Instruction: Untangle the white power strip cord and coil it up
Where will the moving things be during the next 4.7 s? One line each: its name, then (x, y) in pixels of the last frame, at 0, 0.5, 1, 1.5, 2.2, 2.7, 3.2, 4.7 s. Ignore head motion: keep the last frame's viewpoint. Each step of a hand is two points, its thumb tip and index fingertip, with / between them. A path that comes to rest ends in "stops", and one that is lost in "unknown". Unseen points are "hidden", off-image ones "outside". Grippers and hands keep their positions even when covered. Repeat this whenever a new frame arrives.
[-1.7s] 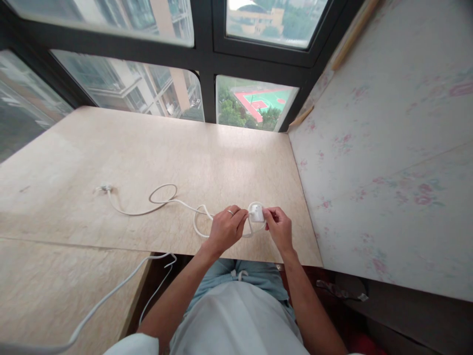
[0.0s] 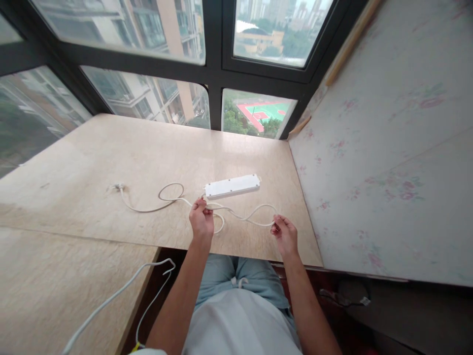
white power strip with cord: (222, 195) (220, 193) (230, 196) (231, 199) (229, 201) (229, 201) (227, 202) (232, 197)
left hand: (208, 199)/(204, 201) (216, 197)/(211, 197) (231, 204)/(230, 201) (224, 212)/(224, 208) (159, 215)/(147, 210) (152, 213)/(152, 213) (165, 209)/(154, 202) (235, 224)/(243, 210)
right hand: (274, 217)/(276, 219) (277, 228)/(279, 229) (287, 227)/(284, 231) (286, 218)/(284, 206) (276, 209)/(275, 198) (241, 227)/(236, 217) (242, 225)/(236, 219) (239, 220)/(240, 208)

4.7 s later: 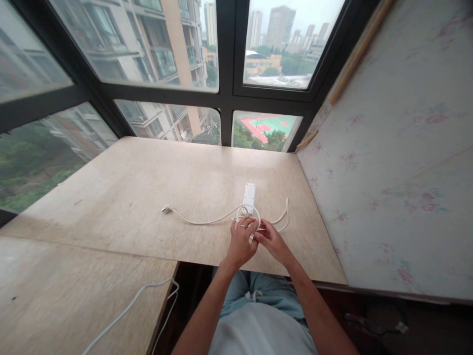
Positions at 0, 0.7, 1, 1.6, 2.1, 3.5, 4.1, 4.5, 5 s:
white power strip with cord: (248, 210) (253, 216) (257, 217) (261, 221) (241, 214) (246, 209) (263, 210) (263, 210) (244, 209)
left hand: (253, 237)/(260, 223) (236, 237)/(235, 220) (236, 219)/(231, 207) (249, 201)/(238, 193) (205, 196)/(191, 195) (243, 207)/(246, 210) (256, 199)/(258, 204) (249, 206)/(249, 215) (266, 214)/(265, 220)
right hand: (258, 232)/(257, 220) (281, 239)/(276, 231) (299, 230)/(292, 225) (329, 215)/(324, 214) (334, 209)/(329, 210) (286, 231)/(283, 224) (288, 211)/(291, 200) (280, 209)/(282, 197) (290, 205)/(279, 203)

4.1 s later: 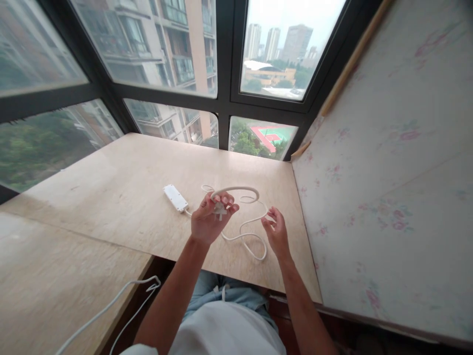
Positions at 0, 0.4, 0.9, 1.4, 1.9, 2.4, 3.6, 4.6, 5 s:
white power strip with cord: (222, 209) (225, 210) (220, 210) (217, 212) (220, 213) (220, 212) (211, 206) (214, 212) (215, 216)
left hand: (214, 197)/(216, 203) (212, 205)/(211, 213) (234, 216)/(235, 223) (238, 218)/(235, 211) (245, 211)/(239, 208) (229, 176)/(223, 182) (262, 197)/(253, 203) (231, 220)/(230, 217) (238, 223)/(237, 223)
right hand: (265, 217)/(271, 207) (260, 214)/(266, 203) (265, 210)/(258, 208) (263, 210)/(254, 210) (269, 212)/(257, 213) (255, 232)/(255, 217) (270, 225)/(280, 198) (288, 206)/(283, 213) (288, 218)/(281, 227)

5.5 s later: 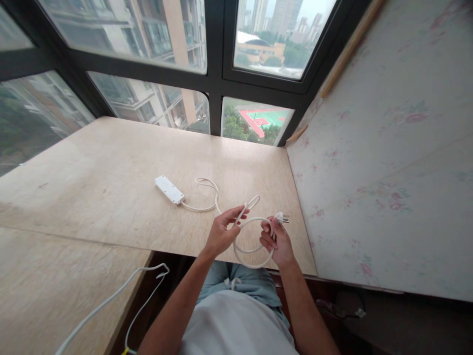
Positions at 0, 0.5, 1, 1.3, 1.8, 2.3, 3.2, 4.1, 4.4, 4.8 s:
left hand: (239, 228)/(246, 207) (238, 229)/(246, 218) (243, 219)/(245, 211) (239, 218)/(247, 226) (212, 213)/(213, 217) (211, 243)/(212, 244) (235, 205)/(242, 212) (234, 206)/(237, 211) (240, 209)/(246, 215) (245, 213)/(250, 220)
right hand: (273, 219)/(269, 226) (261, 221)/(257, 221) (260, 224)/(260, 226) (280, 214)/(277, 220) (311, 210)/(310, 216) (294, 212)/(293, 220) (279, 214)/(271, 213) (286, 228)/(282, 216) (276, 224)/(273, 212) (271, 225)/(267, 218)

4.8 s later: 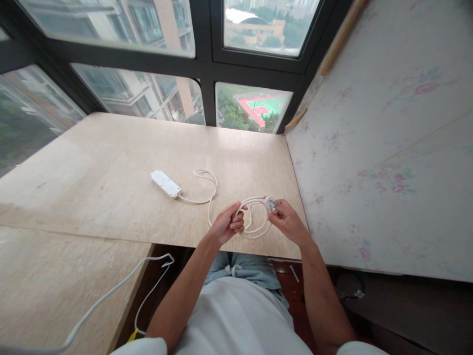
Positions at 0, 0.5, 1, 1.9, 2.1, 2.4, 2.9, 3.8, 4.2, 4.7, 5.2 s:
white power strip with cord: (213, 201) (213, 201) (213, 200) (214, 199) (212, 201) (210, 202) (209, 204) (219, 198) (222, 197) (222, 202) (225, 209)
left hand: (241, 203)/(246, 210) (262, 195)/(261, 206) (257, 174)/(257, 174) (253, 208)/(258, 209) (255, 205)/(260, 211) (251, 209)/(253, 213) (235, 201)/(232, 217) (232, 163)/(228, 186) (220, 161)/(216, 180) (222, 188)/(229, 200) (238, 200)/(243, 207)
right hand: (267, 214)/(263, 207) (268, 213)/(260, 198) (284, 199)/(286, 196) (269, 231)/(271, 228) (265, 232)/(266, 229) (256, 231)/(256, 229) (257, 252)/(258, 213) (234, 222)/(235, 219) (267, 202)/(262, 203) (275, 209)/(267, 208) (285, 211)/(274, 207)

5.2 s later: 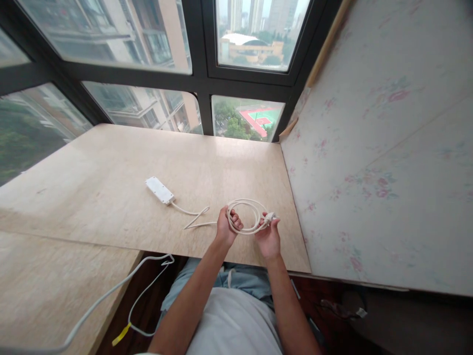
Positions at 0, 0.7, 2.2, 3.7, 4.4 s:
white power strip with cord: (214, 215) (215, 223) (212, 224) (206, 223) (206, 220)
left hand: (228, 206)/(233, 213) (224, 211)/(233, 220) (239, 223)/(240, 225) (228, 240)/(231, 231) (217, 221)/(230, 237)
right hand: (275, 218)/(265, 214) (259, 226)/(260, 216) (268, 231)/(267, 231) (225, 236)/(230, 236) (230, 241)/(222, 236)

